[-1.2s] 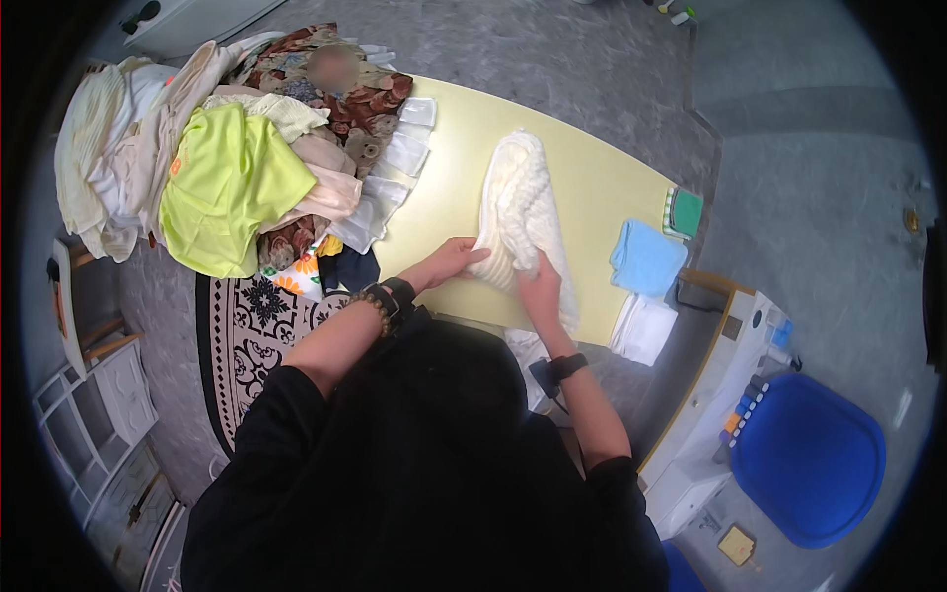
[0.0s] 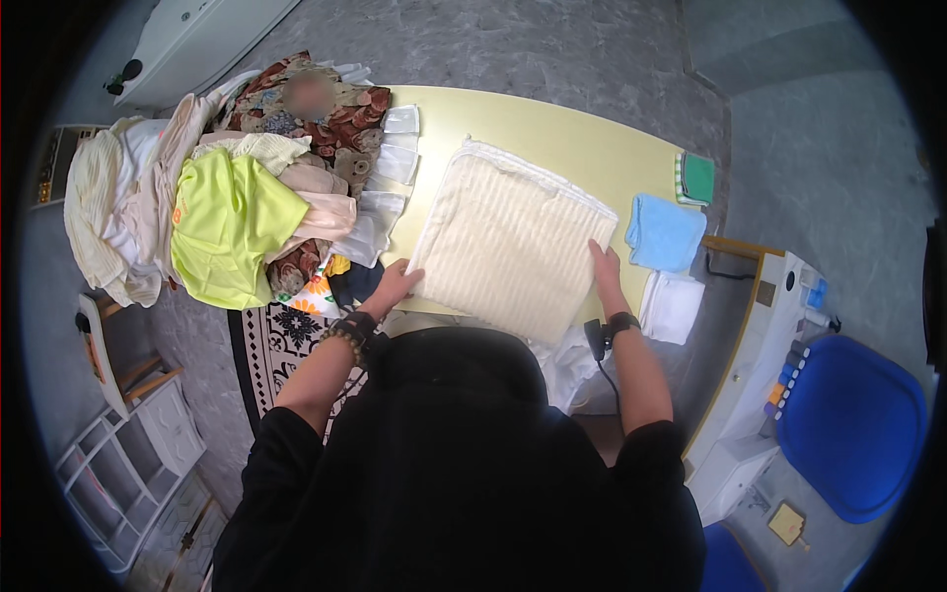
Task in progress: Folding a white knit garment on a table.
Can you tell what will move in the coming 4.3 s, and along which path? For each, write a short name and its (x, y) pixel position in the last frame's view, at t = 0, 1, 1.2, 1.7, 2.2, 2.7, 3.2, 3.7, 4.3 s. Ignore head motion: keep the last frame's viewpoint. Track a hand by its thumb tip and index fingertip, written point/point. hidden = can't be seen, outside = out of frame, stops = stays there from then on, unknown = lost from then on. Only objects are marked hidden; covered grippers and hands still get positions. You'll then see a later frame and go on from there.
white ribbed knit cloth: (512, 240) (512, 242) (516, 240) (517, 239) (516, 249) (516, 249) (515, 248) (525, 239) (525, 211)
left hand: (423, 271)/(419, 268) (421, 276)/(421, 255) (418, 266)/(434, 229) (402, 266)/(436, 254) (463, 258)/(486, 239) (482, 228)/(494, 225) (504, 205)/(511, 204) (505, 251)/(516, 224) (466, 232)/(490, 226)
right hand: (592, 240)/(592, 242) (563, 308)/(572, 299) (591, 298)/(608, 281) (594, 310)/(601, 291) (564, 285)/(567, 271) (606, 275)/(611, 265) (560, 319)/(558, 324) (593, 304)/(588, 295) (633, 266)/(631, 254)

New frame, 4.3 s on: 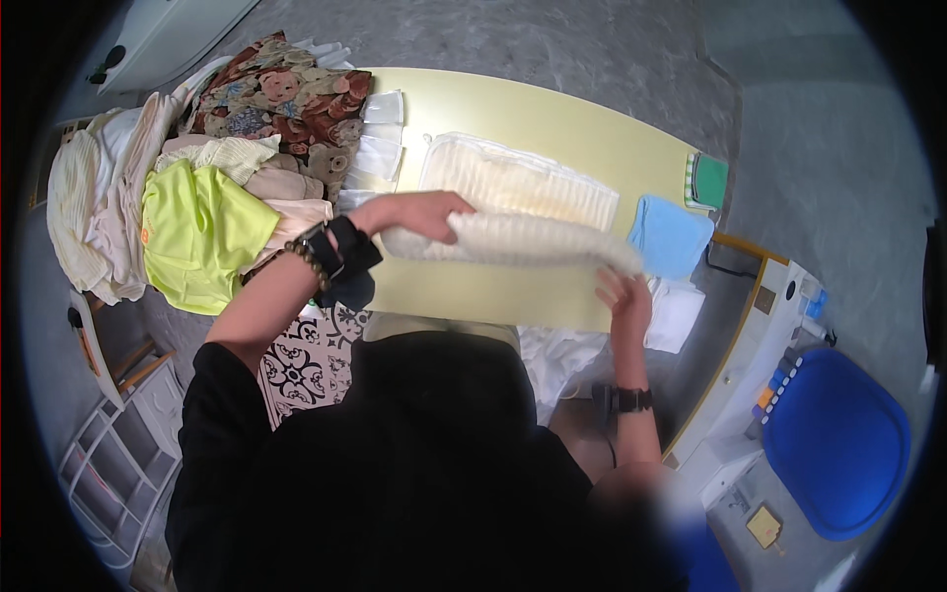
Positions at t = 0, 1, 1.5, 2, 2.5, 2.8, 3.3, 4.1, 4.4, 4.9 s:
white ribbed knit cloth: (516, 219) (520, 195) (521, 200) stops
left hand: (451, 238)/(478, 229) (444, 211)/(449, 203) (445, 175)/(447, 184) (440, 184)/(439, 185) (436, 183)/(434, 181) (471, 191)/(476, 159) (480, 195)/(488, 161) (427, 190)/(419, 146) (378, 225)/(385, 200) (432, 245)/(453, 218)
right hand: (631, 278)/(629, 261) (598, 242)/(599, 235) (606, 225)/(599, 230) (615, 219)/(610, 228) (603, 227)/(604, 243) (570, 224)/(590, 203) (544, 216)/(567, 189) (599, 239)/(627, 220) (610, 288)/(632, 278) (566, 280)/(592, 259)

